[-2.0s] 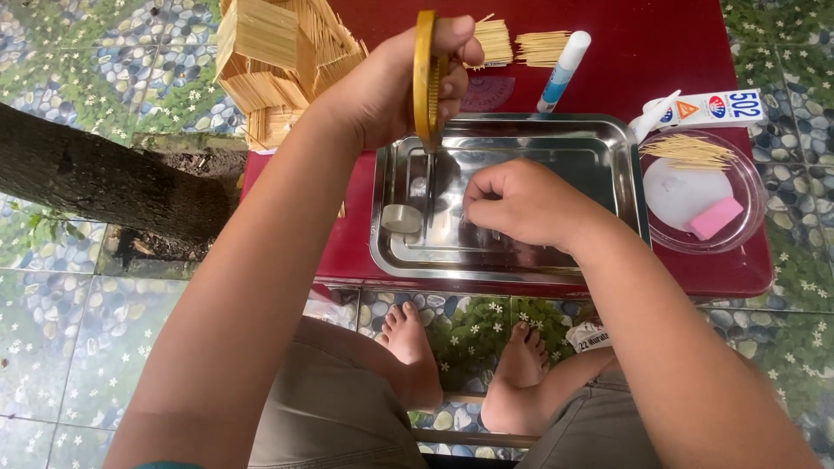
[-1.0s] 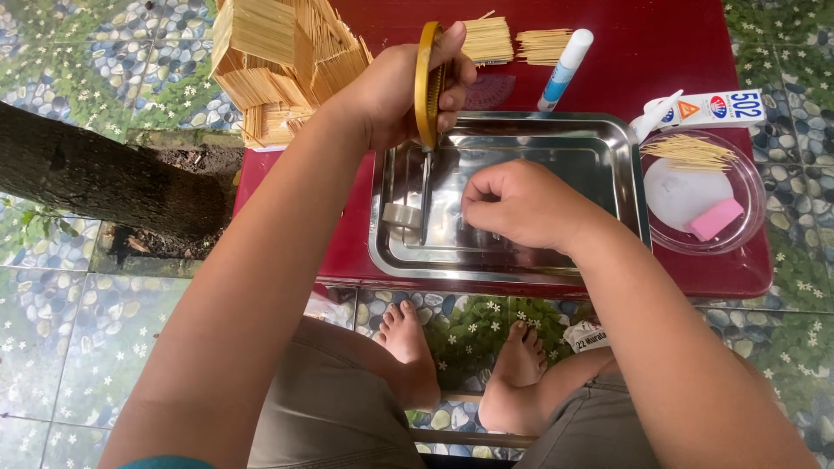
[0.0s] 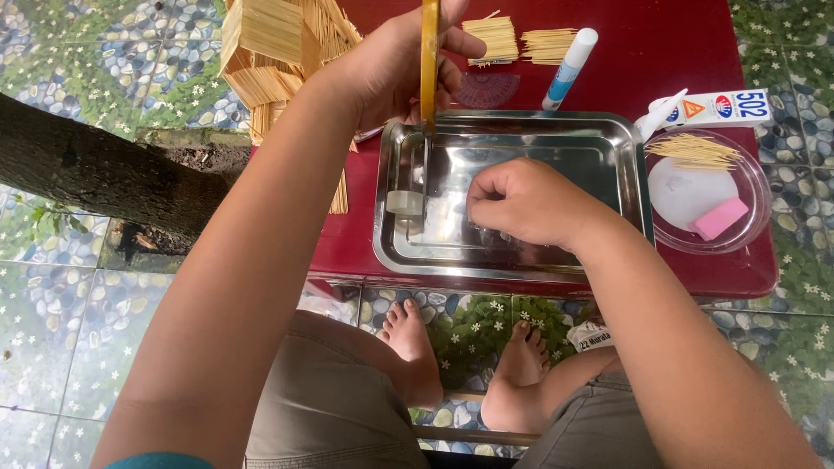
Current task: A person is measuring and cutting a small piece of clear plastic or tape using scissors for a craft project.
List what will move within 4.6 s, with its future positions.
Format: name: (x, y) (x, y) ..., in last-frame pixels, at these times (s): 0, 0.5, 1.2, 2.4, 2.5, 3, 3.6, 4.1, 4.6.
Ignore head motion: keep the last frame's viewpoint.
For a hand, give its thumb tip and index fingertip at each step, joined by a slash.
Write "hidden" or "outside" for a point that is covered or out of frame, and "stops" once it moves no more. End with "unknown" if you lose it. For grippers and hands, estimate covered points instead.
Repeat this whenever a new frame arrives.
gold-handled scissors: (427, 115) (432, 122) (423, 118) (397, 179) (398, 179) (388, 184) (384, 191) (386, 183) (379, 180)
small roll of clear tape: (405, 203) (403, 208) (422, 238) (419, 228) (420, 228) (418, 225) (417, 223) (418, 225) hidden
left hand: outside/(485, 57) (467, 5)/(488, 76) (451, 3)/(480, 66) (431, 198)/(444, 78) (435, 201)/(444, 79) (408, 193)/(441, 106) (390, 129)/(409, 190) (427, 193)/(416, 139) (397, 203)/(405, 120)

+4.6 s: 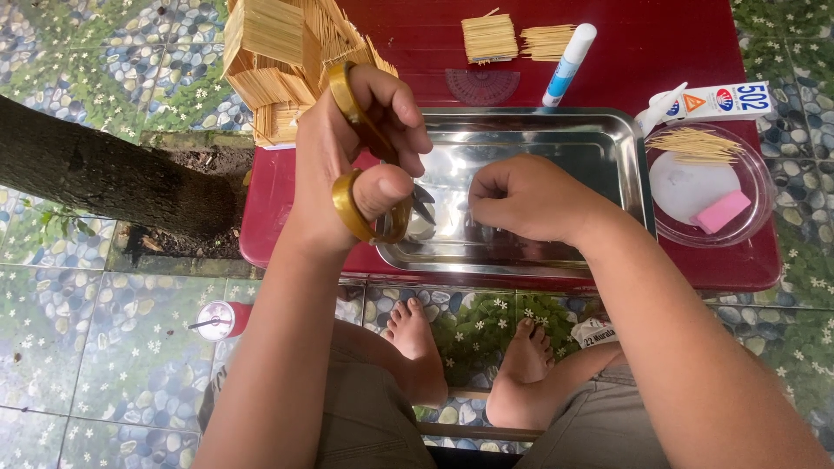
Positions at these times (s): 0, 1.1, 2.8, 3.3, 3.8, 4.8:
gold-handled scissors: (386, 176) (311, 173) hidden (372, 422) (416, 335) (417, 294)
left hand: (405, 197)/(410, 116) (181, 90)/(308, 74) unknown
right hand: (482, 214)/(481, 225) (478, 220)/(478, 227) (466, 225)/(483, 245) (475, 219)/(481, 232) (479, 213)/(480, 225) (477, 214)/(480, 225)

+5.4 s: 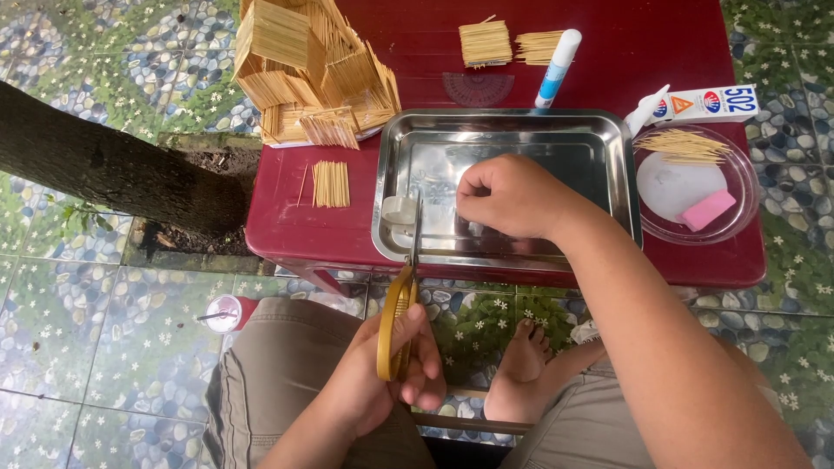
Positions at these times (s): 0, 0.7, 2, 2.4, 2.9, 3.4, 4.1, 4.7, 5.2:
left hand: (413, 304)/(427, 345) (403, 306)/(431, 318) (401, 290)/(432, 312) (394, 297)/(442, 301) (397, 301)/(439, 303) (398, 292)/(418, 325) (402, 285)/(428, 332) (390, 289)/(425, 328) (383, 290)/(443, 309)

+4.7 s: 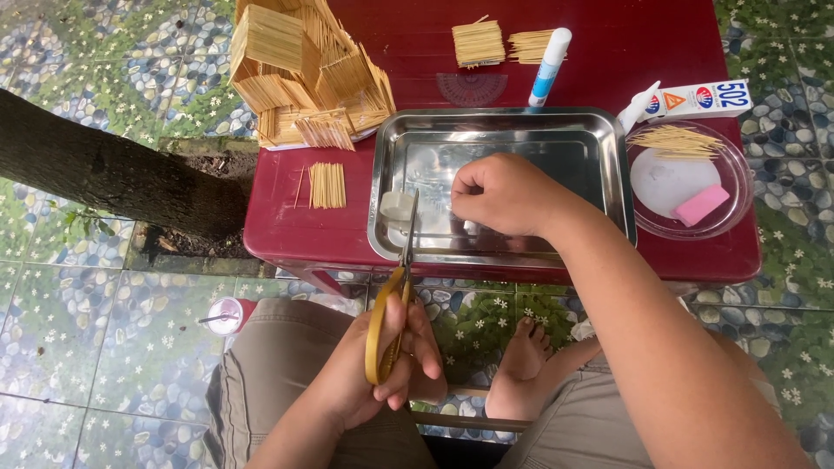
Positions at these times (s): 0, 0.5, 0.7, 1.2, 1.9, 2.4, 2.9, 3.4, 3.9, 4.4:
left hand: (383, 292)/(420, 330) (376, 293)/(438, 311) (381, 289)/(438, 308) (380, 287)/(438, 315) (384, 294)/(441, 313) (388, 298)/(436, 312) (391, 294)/(441, 310) (378, 283)/(443, 309) stops
right hand: (462, 210)/(463, 218) (462, 210)/(460, 219) (461, 210)/(460, 220) (461, 209)/(461, 219) (462, 207)/(462, 219) (460, 209)/(463, 220) (461, 208)/(452, 202) (463, 204)/(454, 196) (469, 199)/(453, 178) (449, 332)/(447, 333)

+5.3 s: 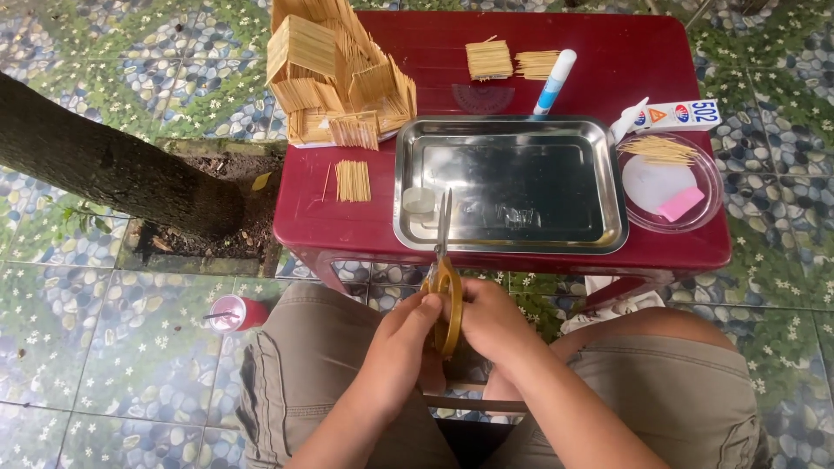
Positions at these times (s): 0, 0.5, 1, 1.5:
gold-handled scissors: (443, 270) (445, 270) (448, 280) (455, 293)
left hand: (425, 304)/(448, 298) (396, 279)/(393, 268) (411, 214)/(411, 187) (407, 213)/(408, 191)
right hand: (433, 300)/(431, 302) (438, 307)/(439, 318) (442, 321)/(428, 323) (444, 309)/(435, 337)

